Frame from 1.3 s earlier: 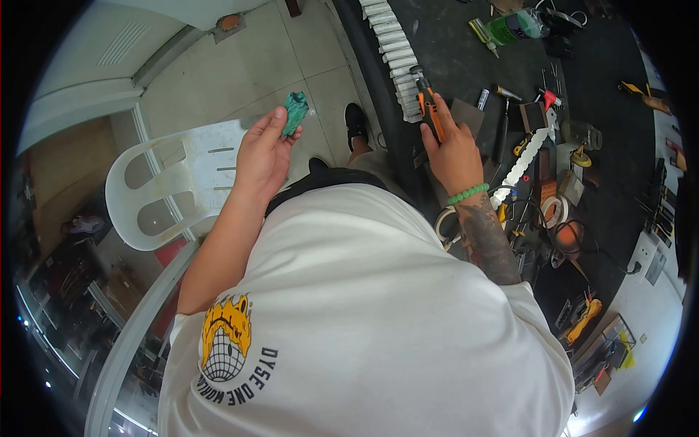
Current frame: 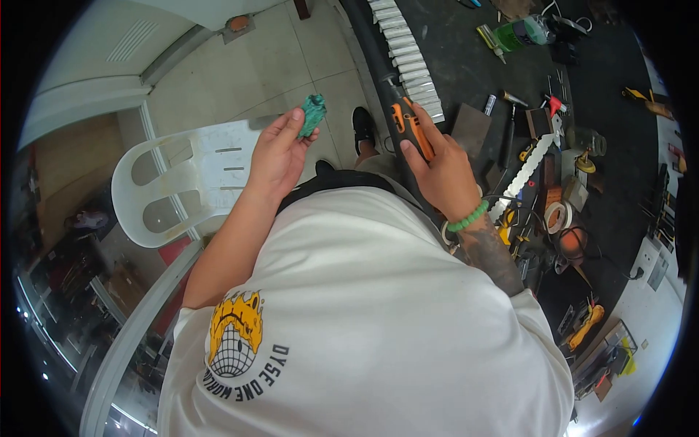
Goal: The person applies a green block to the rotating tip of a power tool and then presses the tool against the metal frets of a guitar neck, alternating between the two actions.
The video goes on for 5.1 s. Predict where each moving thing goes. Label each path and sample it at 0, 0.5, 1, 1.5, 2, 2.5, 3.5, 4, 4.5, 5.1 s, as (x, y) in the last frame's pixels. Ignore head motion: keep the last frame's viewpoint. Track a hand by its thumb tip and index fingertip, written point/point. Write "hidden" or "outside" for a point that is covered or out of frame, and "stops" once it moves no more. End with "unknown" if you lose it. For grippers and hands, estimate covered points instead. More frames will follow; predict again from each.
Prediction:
green polishing compound block: (312, 115) (314, 116) (314, 114) (310, 114) (313, 116) (311, 115) (312, 115) (320, 123) (318, 133) (321, 130)
orange and black rotary tool: (410, 128) (367, 140) (366, 139) (441, 117) (432, 121) (441, 117) (450, 115) (384, 150) (372, 169) (454, 132)
left hand: (293, 107)/(308, 106) (296, 107)/(313, 104) (297, 106)/(312, 105) (294, 109)/(309, 107) (296, 109)/(311, 108) (294, 107)/(309, 107) (295, 108)/(310, 107) (303, 113)/(319, 113) (301, 123)/(318, 121) (303, 122)/(318, 120)
right hand: (407, 143)/(418, 103) (369, 164)/(373, 111) (369, 166)/(373, 113) (435, 131)/(448, 97) (426, 135)/(437, 100) (434, 130)/(447, 96) (444, 127)/(457, 94) (386, 173)/(394, 121) (372, 193)/(380, 138) (447, 141)/(461, 109)

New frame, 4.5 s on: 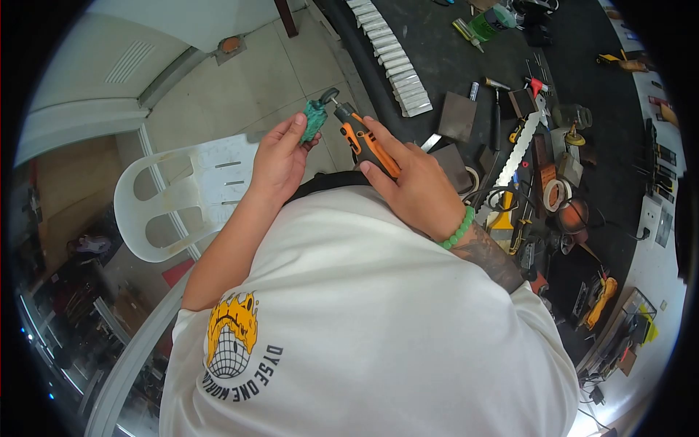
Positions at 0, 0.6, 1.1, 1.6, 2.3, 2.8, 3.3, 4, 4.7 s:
green polishing compound block: (313, 120) (316, 119) (320, 122) hidden hidden (317, 119) (314, 119) (288, 126) (342, 52)
orange and black rotary tool: (366, 143) (441, 114) (431, 113) (433, 110) (424, 113) (418, 115) (438, 110) (458, 128) (497, 147)
right hand: (368, 166)/(371, 115) (435, 124)/(445, 93) (428, 124)/(435, 92) (427, 122)/(435, 90) (420, 126)/(428, 93) (416, 128)/(422, 94) (431, 121)/(439, 89) (448, 134)/(466, 108) (490, 138)/(500, 132)

